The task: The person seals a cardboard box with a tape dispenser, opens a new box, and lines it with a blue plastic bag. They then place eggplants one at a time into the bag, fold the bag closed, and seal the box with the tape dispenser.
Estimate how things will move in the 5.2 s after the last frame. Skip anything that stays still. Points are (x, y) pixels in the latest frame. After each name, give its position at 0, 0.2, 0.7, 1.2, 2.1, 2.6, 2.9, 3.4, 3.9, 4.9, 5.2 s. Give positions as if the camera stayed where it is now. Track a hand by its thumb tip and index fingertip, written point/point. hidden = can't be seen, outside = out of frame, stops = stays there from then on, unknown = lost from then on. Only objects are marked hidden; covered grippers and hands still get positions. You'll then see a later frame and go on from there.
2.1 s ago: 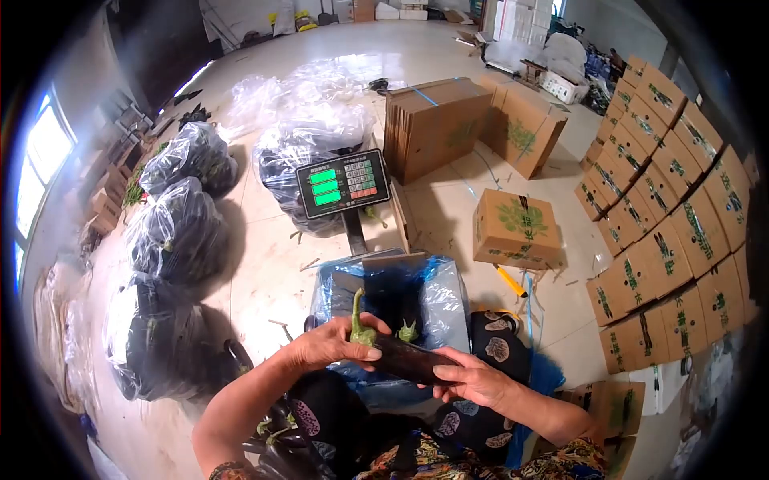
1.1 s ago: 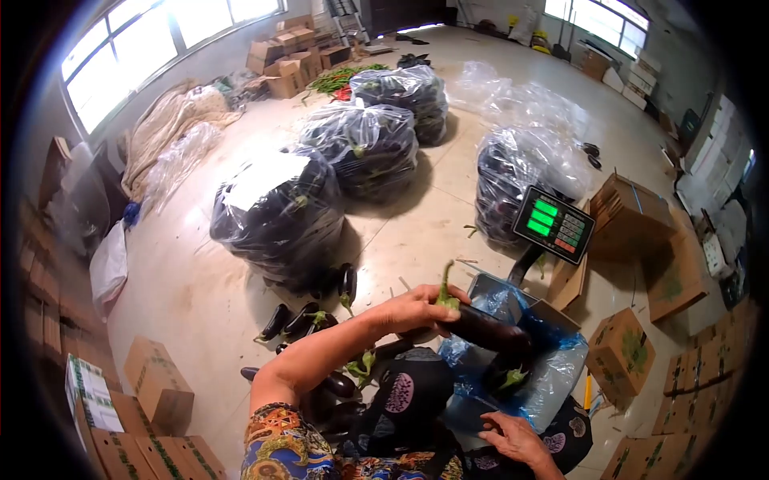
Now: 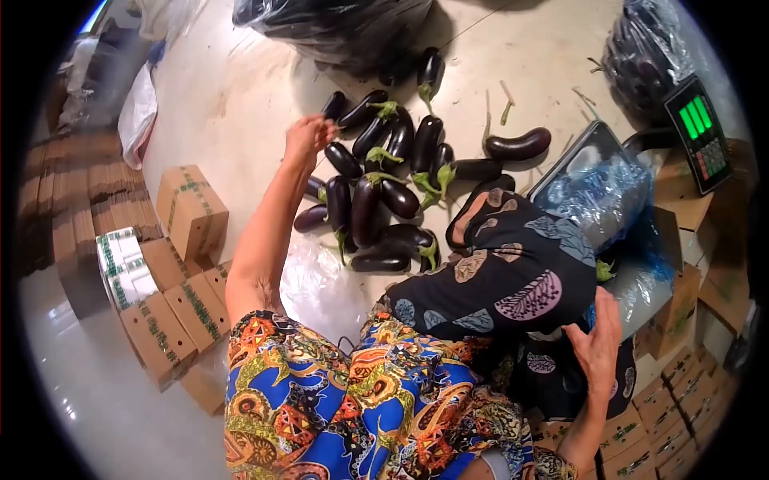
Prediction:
plump purple eggplant: (365, 210) (365, 210) (370, 197) (413, 169) (407, 168) (413, 139) stops
curved purple eggplant with long stem: (519, 146) (519, 146) (519, 146) (519, 146) (519, 146) (519, 146) (531, 144) (537, 97) (626, 142) (638, 297) (641, 298)
dark eggplant with green stem: hidden hidden hidden hidden hidden hidden hidden (592, 257) (604, 264) (616, 269) (612, 259)
left hand: (322, 121)/(324, 115) (311, 173)/(313, 169) (383, 205)/(361, 179) (403, 137)/(425, 142) (423, 152)/(407, 130) (433, 158)/(432, 126) (511, 167)/(525, 135) (537, 82)/(541, 94) (636, 127)/(628, 144) (636, 271)/(642, 222) (603, 265)/(613, 247)
right hand: (576, 319)/(587, 294) (576, 324)/(580, 293) (576, 331)/(582, 308) (607, 319)/(615, 296) (608, 288)/(615, 267) (656, 243)/(669, 223) (649, 247)/(651, 246) (594, 247)/(607, 238) (613, 241)/(613, 241) (649, 297)/(644, 282) (649, 294)/(639, 284)

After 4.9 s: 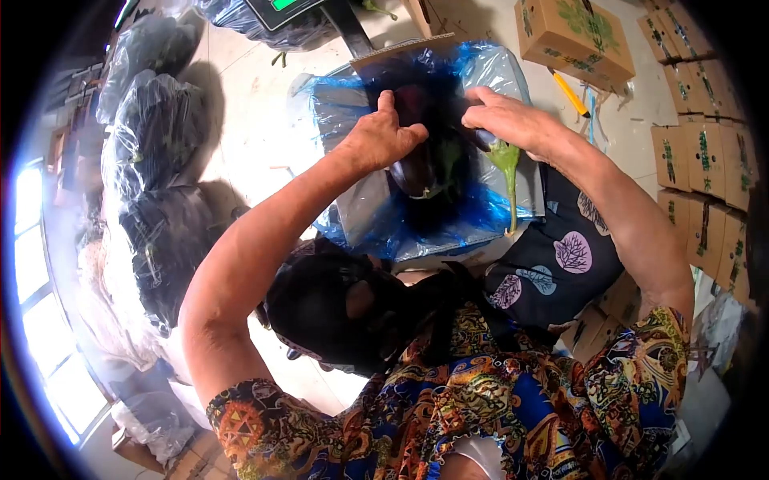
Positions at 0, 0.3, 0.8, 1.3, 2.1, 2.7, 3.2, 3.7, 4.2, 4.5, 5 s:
plump purple eggplant: (273, 281) (273, 281) (273, 281) (273, 281) (284, 292) (263, 288) (263, 295) stops
curved purple eggplant with long stem: (477, 124) (472, 124) (425, 93) (241, 232) (264, 263) stops
thick dark eggplant with green cap: (350, 317) (350, 317) (350, 317) (350, 317) (350, 317) (350, 317) (353, 305) (313, 274) stops
glossy dark eggplant with curved stem: (294, 350) (294, 350) (294, 350) (294, 350) (294, 350) (294, 350) (294, 350) (292, 351) (235, 336) (205, 240) (370, 105)
dark eggplant with green stem: (412, 162) (419, 149) (407, 146) stops
left hand: (427, 129)/(386, 96) (423, 161)/(413, 138) (375, 142)/(364, 78) (253, 246)/(238, 238) (296, 305)/(272, 296) (272, 294)/(250, 297) (369, 309)/(342, 302) (296, 337)/(297, 349) (253, 330)/(248, 329) (253, 268)/(210, 245) (290, 310)/(292, 313)
right hand: (467, 116)/(470, 102) (460, 117)/(459, 118) (425, 84)/(420, 82) (360, 167)/(361, 144) (391, 199)/(393, 179) (401, 185)/(409, 172) (413, 179)/(421, 174) (419, 181)/(426, 172) (364, 153)/(371, 136) (211, 214)/(222, 180) (359, 106)/(370, 48)

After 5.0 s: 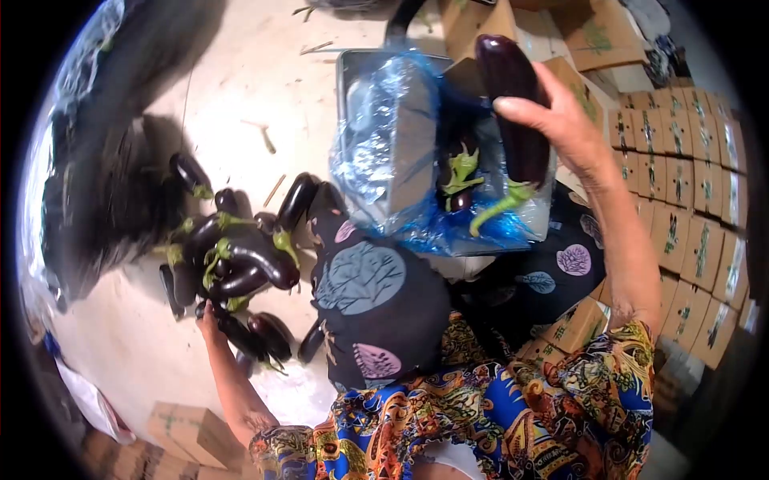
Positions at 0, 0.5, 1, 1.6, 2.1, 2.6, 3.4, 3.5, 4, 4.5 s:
glossy dark eggplant with curved stem: (517, 110) (489, 170) (498, 167) (521, 158) (517, 151) (506, 153) (512, 150) (512, 152) (506, 165) (488, 177)
dark oval eggplant with pointed stem: (207, 310) (209, 321) (152, 317) (507, 163) (479, 153) (442, 186) (472, 176) (474, 177) (470, 187) (455, 193)
left hand: (207, 301)/(208, 304) (202, 315)/(203, 315) (153, 317)/(128, 311) (478, 203)/(515, 137) (474, 200)/(509, 199) (446, 220)/(468, 216) (449, 188)/(475, 169) (438, 184)/(469, 161) (424, 178)/(457, 162) (428, 177)/(463, 161)
right hand: (505, 105)/(503, 61) (488, 183)/(477, 172) (486, 211)/(474, 201) (510, 196)/(514, 183) (511, 193)/(512, 170) (503, 187)/(507, 166) (516, 180)/(517, 151) (516, 180)/(518, 151) (493, 167)/(499, 138) (467, 151)/(480, 138)

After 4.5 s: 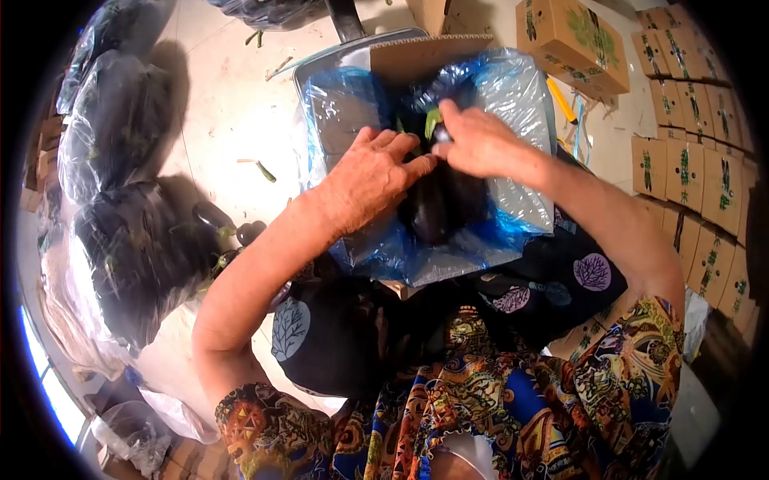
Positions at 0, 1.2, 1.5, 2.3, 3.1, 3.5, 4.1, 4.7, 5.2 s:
dark oval eggplant with pointed stem: (425, 202) (416, 195) (416, 195) (413, 198) (415, 171) (496, 184) (492, 189) (471, 154) (410, 136)
left hand: (397, 187)/(432, 159) (303, 71)/(301, 69) (297, 49)/(294, 52) (309, 53)/(323, 66) (331, 91)/(335, 95) (256, 91)/(255, 56) (422, 182)/(415, 177) (461, 174)/(464, 99) (399, 174)/(432, 158)
right hand: (439, 142)/(456, 119) (458, 60)/(455, 60) (472, 57)/(473, 58) (390, 144)/(414, 137) (391, 139)/(403, 116) (490, 149)/(490, 137) (490, 155)/(489, 137) (478, 150)/(481, 102) (458, 141)/(469, 117)

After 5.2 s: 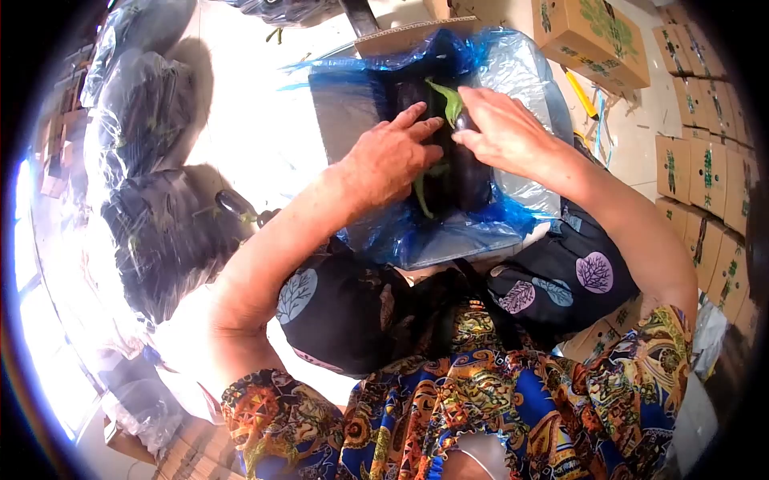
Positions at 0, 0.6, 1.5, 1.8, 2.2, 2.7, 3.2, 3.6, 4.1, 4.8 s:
glossy dark eggplant with curved stem: (470, 162) (472, 154) (446, 123) (448, 123) (442, 127) (442, 127) (442, 127) (442, 127) hidden hidden
blue plastic bag: (433, 150) (433, 150) (433, 150) (433, 150) (431, 151) (447, 170) (450, 192) (459, 212) (428, 155) (426, 125)
left hand: (406, 163)/(439, 148) (403, 160)/(425, 129) (413, 166)/(433, 125) (410, 161)/(432, 122) (312, 98)/(292, 87) (420, 240)/(432, 189) (398, 181)/(401, 177) (403, 234)/(376, 246) (398, 155)/(418, 142) (393, 104)/(365, 73)
right hand: (463, 130)/(475, 107) (458, 156)/(474, 110) (472, 159)/(445, 131) (470, 141)/(456, 100) (509, 40)/(513, 31) (497, 161)/(505, 132) (526, 216)/(533, 197) (563, 208)/(546, 211) (441, 179)/(436, 135) (418, 134)/(425, 126)

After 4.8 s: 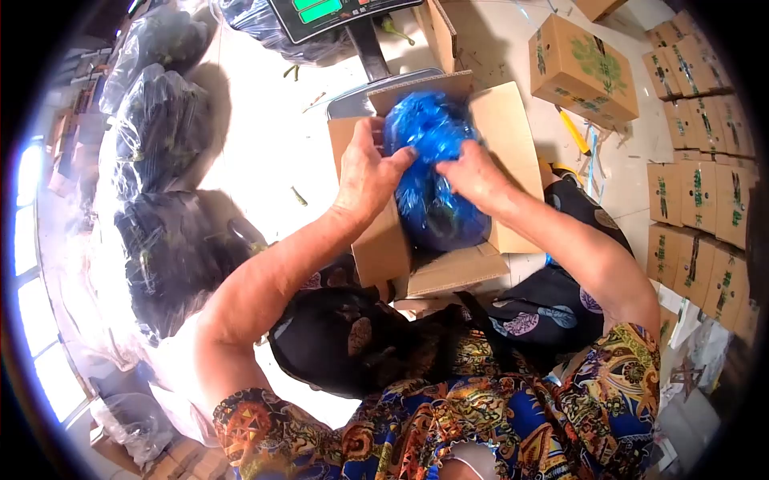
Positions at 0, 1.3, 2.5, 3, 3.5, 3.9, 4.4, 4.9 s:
blue plastic bag: (435, 168) (425, 162) (441, 162) (449, 162) (435, 166) (438, 176) (435, 180) (445, 200)
left hand: (408, 149)/(383, 120) (364, 133)/(373, 113) (478, 235)/(493, 226) (434, 133)/(445, 128) (457, 198)/(461, 189) (429, 155)/(442, 141) (399, 82)/(406, 57) (433, 153)/(443, 121)
right hand: (428, 176)/(433, 169) (463, 128)/(450, 120) (432, 187)/(423, 180) (445, 226)/(442, 209) (447, 147)/(434, 143) (439, 119)/(425, 111) (430, 165)/(425, 140) (447, 172)/(449, 147)

